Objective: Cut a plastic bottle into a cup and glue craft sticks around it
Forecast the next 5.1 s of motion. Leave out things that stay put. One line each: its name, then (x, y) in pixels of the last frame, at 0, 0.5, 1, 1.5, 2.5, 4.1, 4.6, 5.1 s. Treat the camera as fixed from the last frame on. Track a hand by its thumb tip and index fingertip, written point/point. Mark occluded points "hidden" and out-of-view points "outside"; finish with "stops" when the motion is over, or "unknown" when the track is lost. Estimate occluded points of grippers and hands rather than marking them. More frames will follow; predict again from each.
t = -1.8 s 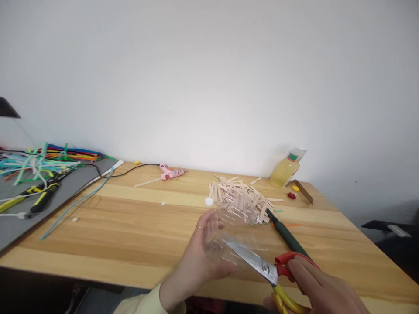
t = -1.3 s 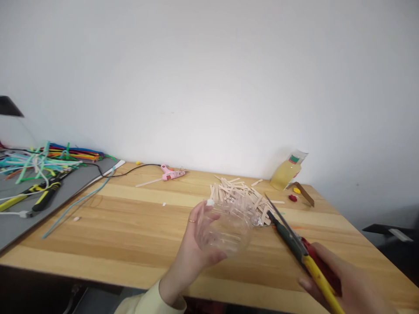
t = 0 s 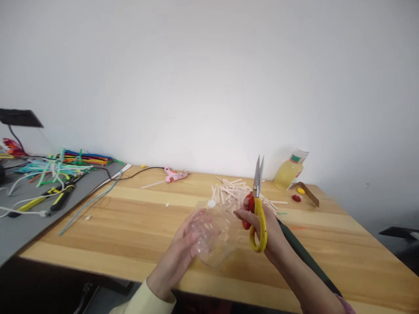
red and yellow scissors: (257, 205) (265, 214) (254, 236) (272, 223) hidden (180, 196) stops
clear plastic bottle bottom (cup): (213, 235) (203, 236) (214, 263) (199, 241) (177, 190) (218, 219) stops
clear plastic bottle top: (244, 208) (244, 208) (244, 208) (244, 208) (244, 208) (358, 195) (327, 188) (317, 179)
left hand: (196, 230)/(204, 210) (186, 211)/(206, 215) (199, 221)/(220, 235) (191, 215)/(213, 226) (177, 198)/(170, 186) (211, 228)/(204, 205) (208, 232)/(203, 207) (210, 232)/(206, 204)
right hand: (236, 208)/(245, 208) (257, 221)/(262, 219) (261, 244)/(255, 235) (260, 231)/(266, 233) unknown

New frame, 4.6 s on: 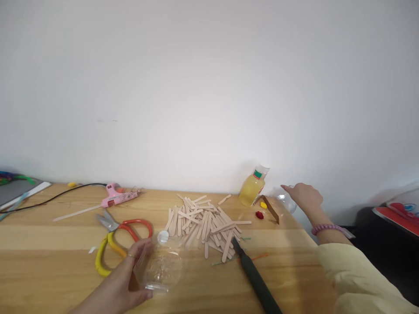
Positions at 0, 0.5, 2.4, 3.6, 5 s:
clear plastic bottle bottom (cup): (161, 266) (160, 263) (160, 250) (164, 253) (168, 251)
clear plastic bottle top: (283, 200) (274, 195) stops
long dark green knife: (258, 283) (258, 283) (262, 223) (256, 234) (256, 234)
wooden craft stick: hidden hidden hidden (190, 210) (150, 243)
left hand: (147, 286)/(149, 241) (150, 287)/(152, 238) (104, 211)/(112, 192) (150, 283)/(157, 224) (151, 262)/(162, 223)
right hand: (281, 185)/(292, 192) (278, 200)/(287, 210) (260, 226)/(258, 219) (197, 209)/(197, 216) (164, 225)/(159, 228)

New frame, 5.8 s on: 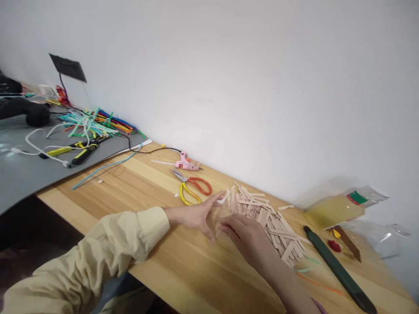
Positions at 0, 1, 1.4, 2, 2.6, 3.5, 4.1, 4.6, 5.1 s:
wooden craft stick: (224, 230) hidden hidden hidden (235, 225) stops
left hand: (217, 249)/(225, 191) (217, 240)/(229, 220) (221, 235)/(227, 227) (224, 231)/(225, 228) (233, 232)/(223, 226) (223, 228)/(222, 223) stops
right hand: (224, 224)/(220, 227) (230, 222)/(227, 224) (229, 221)/(227, 225) (231, 221)/(227, 227) (230, 225)/(228, 229) (227, 224)/(228, 230) (228, 224)/(229, 231) stops

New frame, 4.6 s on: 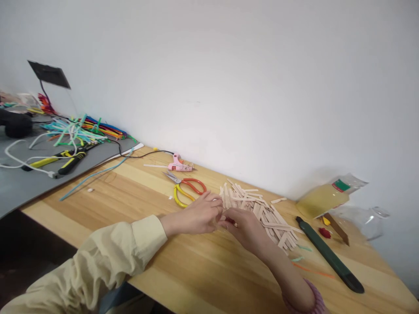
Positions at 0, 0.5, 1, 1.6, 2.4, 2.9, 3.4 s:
wooden craft stick: (230, 222) (230, 222) (230, 221) (231, 219) (232, 221) (222, 234) (222, 234)
pink hot glue gun: (179, 164) (179, 164) (179, 164) (179, 164) (180, 140) (181, 118) (296, 139)
right hand: (220, 222)/(223, 228) (221, 221)/(225, 229) (221, 221)/(224, 227) (224, 220)/(225, 226) (222, 217)/(223, 224) (241, 192)/(239, 189) (238, 154)/(245, 148)

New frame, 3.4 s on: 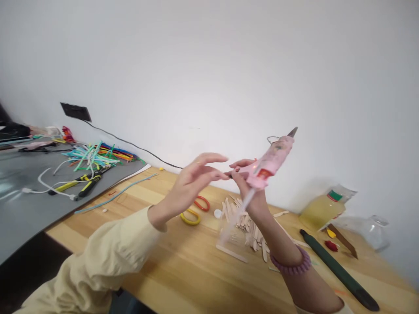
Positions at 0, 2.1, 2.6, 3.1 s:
pink hot glue gun: (272, 161) (224, 199) stops
left hand: (214, 176)/(222, 169) (194, 154)/(190, 169) (198, 160)/(193, 172) (200, 162)/(195, 174)
right hand: (233, 173)/(238, 168) (207, 206)/(211, 209) (206, 212)/(206, 209) (203, 206)/(208, 206)

